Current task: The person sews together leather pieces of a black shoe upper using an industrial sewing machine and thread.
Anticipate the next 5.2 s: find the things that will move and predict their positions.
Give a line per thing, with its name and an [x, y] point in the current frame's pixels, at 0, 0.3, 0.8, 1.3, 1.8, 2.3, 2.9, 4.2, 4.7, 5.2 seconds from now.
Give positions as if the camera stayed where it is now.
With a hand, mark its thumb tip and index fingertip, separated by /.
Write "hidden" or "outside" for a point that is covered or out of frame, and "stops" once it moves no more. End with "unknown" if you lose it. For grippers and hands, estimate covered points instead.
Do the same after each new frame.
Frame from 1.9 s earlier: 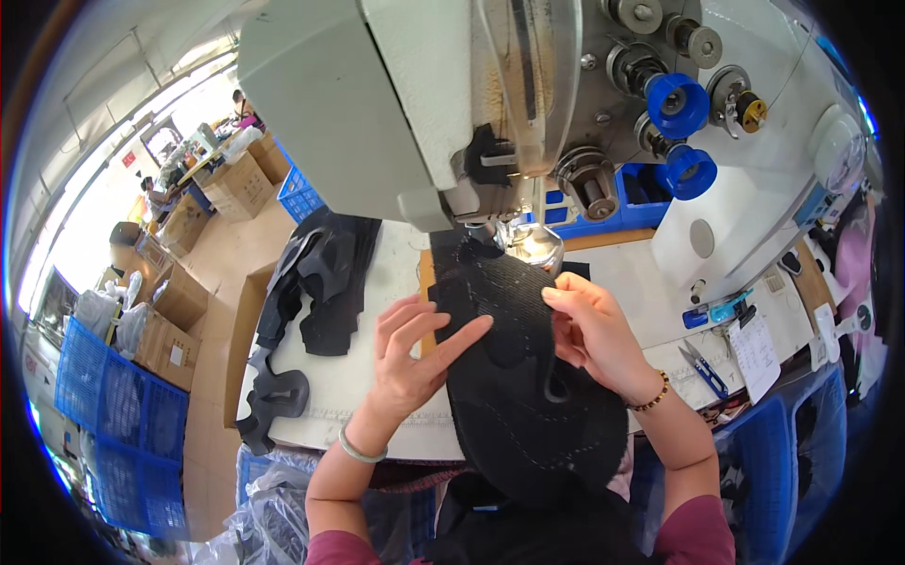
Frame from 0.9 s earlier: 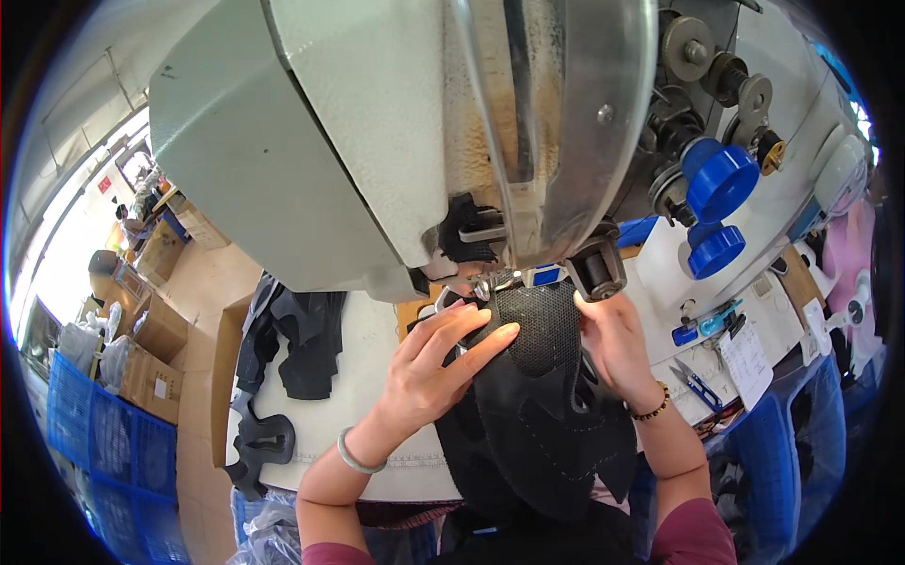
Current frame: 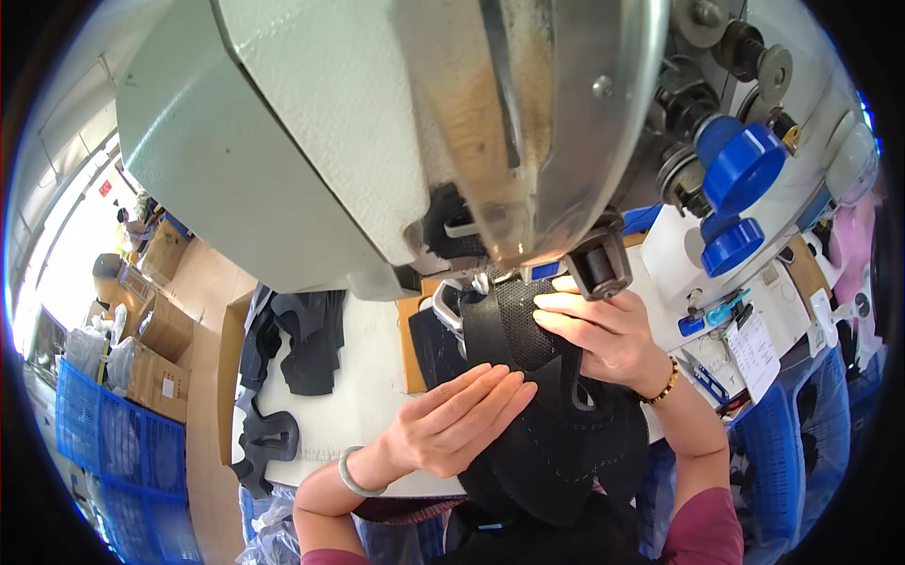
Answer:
black mesh shoe upper: [544, 395] [553, 387] [550, 366] [520, 351] [525, 341] [501, 320] [501, 314] [506, 323] [505, 326] [510, 320]
left hand: [499, 400]/[522, 386] [495, 387]/[518, 369] [474, 360]/[509, 331] [446, 372]/[476, 348] [507, 366]/[497, 323] [478, 362]/[477, 316] [456, 319]/[453, 293] [470, 364]/[487, 320] [471, 356]/[486, 313] [484, 353]/[503, 319]
right hand: [567, 332]/[545, 318] [567, 313]/[537, 298] [549, 294]/[544, 271] [558, 297]/[540, 276] [572, 301]/[555, 282] [575, 322]/[547, 305] [547, 343]/[543, 331] [561, 322]/[542, 299] [567, 317]/[538, 302] [580, 303]/[537, 287]

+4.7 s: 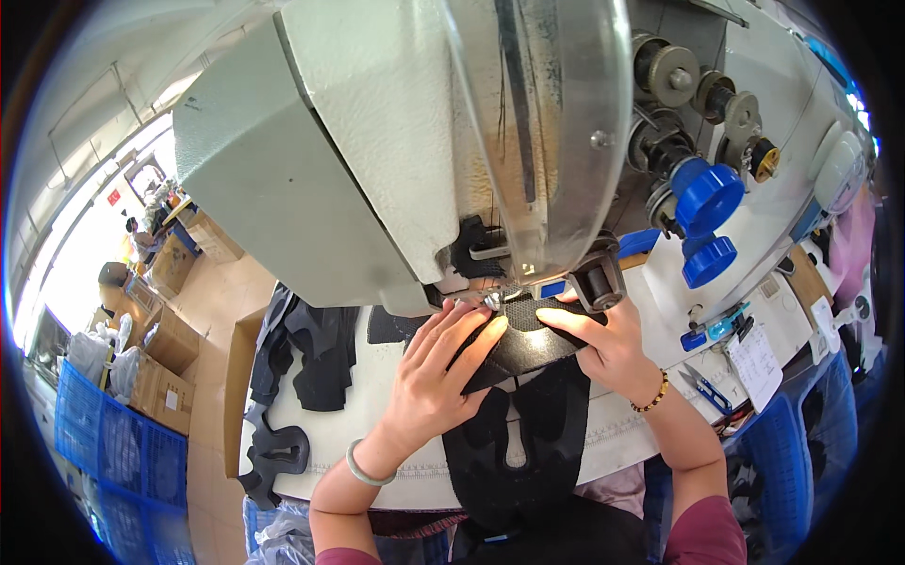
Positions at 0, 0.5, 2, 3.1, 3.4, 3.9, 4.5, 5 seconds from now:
black mesh shoe upper: [516, 339] [521, 334] [549, 348] [530, 357] [521, 358] [520, 357] [565, 343] [532, 417]
left hand: [484, 368]/[498, 326] [497, 365]/[515, 332] [496, 354]/[520, 327] [490, 356]/[511, 345] [483, 350]/[503, 338] [464, 362]/[505, 330] [473, 360]/[507, 328] [287, 353]/[286, 341]
right hand: [574, 331]/[547, 316] [586, 317]/[546, 302] [591, 320]/[595, 289] [536, 357]/[526, 366] [528, 370]/[535, 396] [548, 352]/[550, 372] [623, 271]/[619, 243] [553, 518]/[541, 481]

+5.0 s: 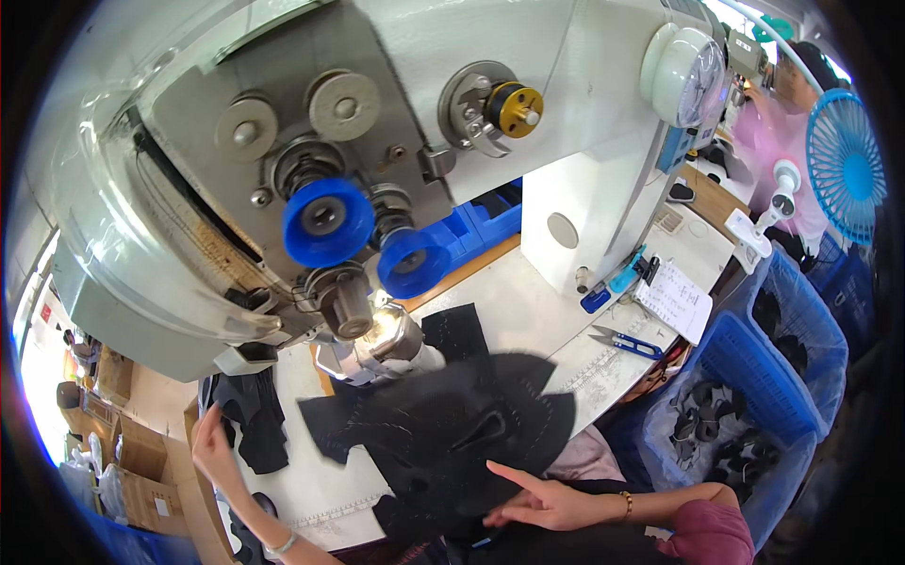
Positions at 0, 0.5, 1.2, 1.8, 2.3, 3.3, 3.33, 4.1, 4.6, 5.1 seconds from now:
black mesh shoe upper: [452, 424] [446, 446] [412, 432] [419, 478] [433, 369] [418, 389] [420, 390] [431, 363] stops
black leather overlay piece: [254, 517] [267, 518] [327, 532] [467, 456] [432, 380] [414, 380] [416, 380] [431, 374] stops
left hand: [224, 429]/[220, 419] [237, 487]/[229, 506] [264, 479]/[270, 496] [401, 437]/[370, 398] [381, 395]/[364, 374] [377, 389]/[351, 382] [376, 388]/[351, 381] [363, 393]/[346, 389] stops
right hand: [513, 510]/[487, 480] [460, 421]/[436, 382] [430, 382]/[424, 363] [441, 425]/[439, 410] [467, 413]/[477, 406] [467, 378]/[476, 355] [467, 377]/[476, 353] [455, 398]/[477, 376] [455, 398]/[480, 386] [458, 397]/[484, 389]

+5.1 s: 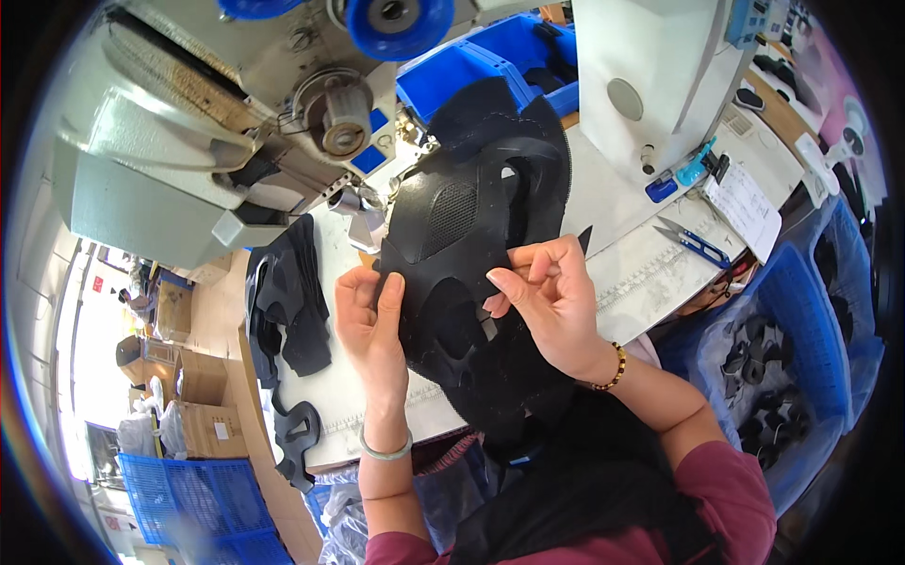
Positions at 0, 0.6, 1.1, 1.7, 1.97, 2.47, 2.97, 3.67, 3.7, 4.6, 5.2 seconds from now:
black mesh shoe upper: [474, 240] [473, 242] [459, 232] [453, 217] [448, 221] [445, 204] [445, 214] [442, 222] [443, 222] [488, 245] [465, 284]
black leather overlay piece: [471, 257] [473, 253] [459, 258] [447, 256] [440, 255] [442, 231] [446, 228] [446, 232] [446, 232] [455, 242] [467, 258]
left hand: [394, 280]/[377, 273] [391, 279]/[376, 272] [399, 266]/[363, 260] [406, 266]/[351, 240] [394, 262]/[360, 233] [399, 241]/[385, 235] [410, 244]/[391, 234] [412, 249]/[394, 236] [413, 248]/[394, 235] [424, 289]/[422, 231] [398, 278]/[414, 231]
right hand: [502, 280]/[533, 272] [499, 278]/[528, 273] [501, 261]/[475, 266] [481, 274]/[467, 259] [474, 272]/[458, 257] [470, 230]/[480, 220] [476, 228]/[488, 206] [467, 226]/[495, 203] [466, 223]/[495, 200] [441, 245]/[469, 241] [523, 187]/[524, 164]

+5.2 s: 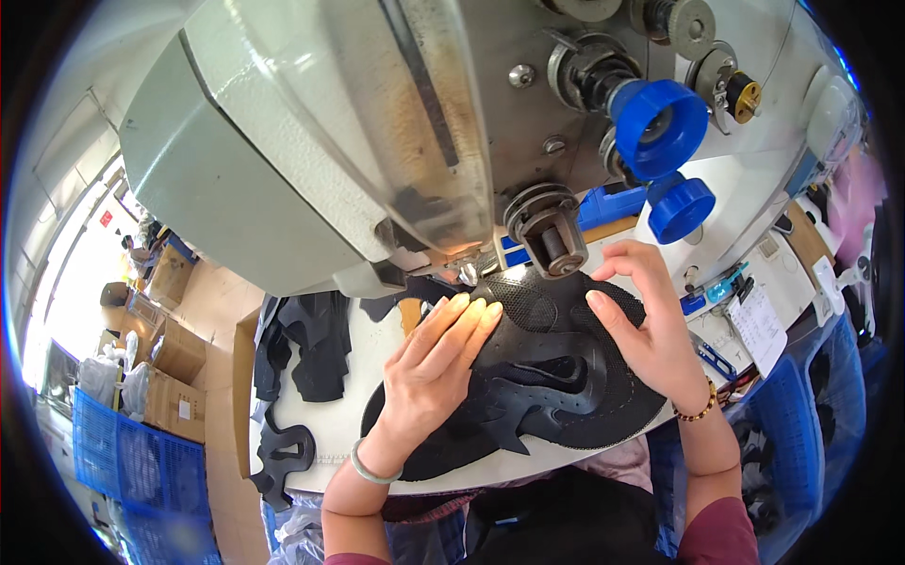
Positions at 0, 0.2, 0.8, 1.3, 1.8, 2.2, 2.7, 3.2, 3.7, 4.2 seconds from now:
black mesh shoe upper: [530, 370] [523, 374] [528, 364] [531, 367] [539, 367] [524, 366] [516, 373] stops
black leather overlay piece: [537, 347] [534, 351] [522, 342] [524, 346] [522, 342] [516, 345] [517, 340] [523, 351] [514, 348] [508, 334]
left hand: [459, 347]/[493, 311] [458, 347]/[489, 313] [562, 385]/[556, 369] [573, 382]/[564, 376] [567, 377]/[562, 373] [569, 379]/[567, 375] [479, 355]/[470, 382] [458, 339]/[460, 379] [449, 327]/[454, 362] [440, 301]/[443, 341]
right hand: [601, 296]/[608, 277] [592, 314]/[596, 294] [582, 348]/[580, 320] [580, 350]/[589, 334] [576, 346]/[585, 333] [582, 351]/[564, 319] [577, 340]/[564, 328] [580, 355]/[572, 342] [571, 356]/[567, 349] [561, 343]/[555, 336]

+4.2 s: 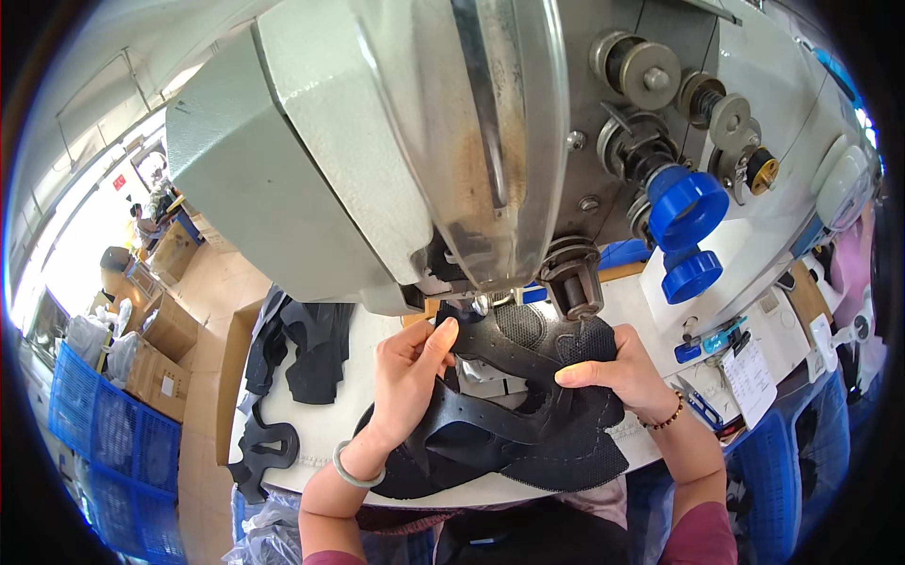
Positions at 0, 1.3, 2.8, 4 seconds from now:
black mesh shoe upper: [509, 395] [483, 399] [478, 400] [483, 391]
black leather overlay piece: [512, 360] [461, 361] [464, 393] [447, 390]
left hand: [451, 321]/[447, 360] [480, 390]/[478, 335] [473, 350]/[476, 322] [449, 383]/[469, 337]
right hand: [562, 375]/[556, 368] [493, 356]/[488, 343] [516, 350]/[514, 380] [464, 405]/[456, 398]

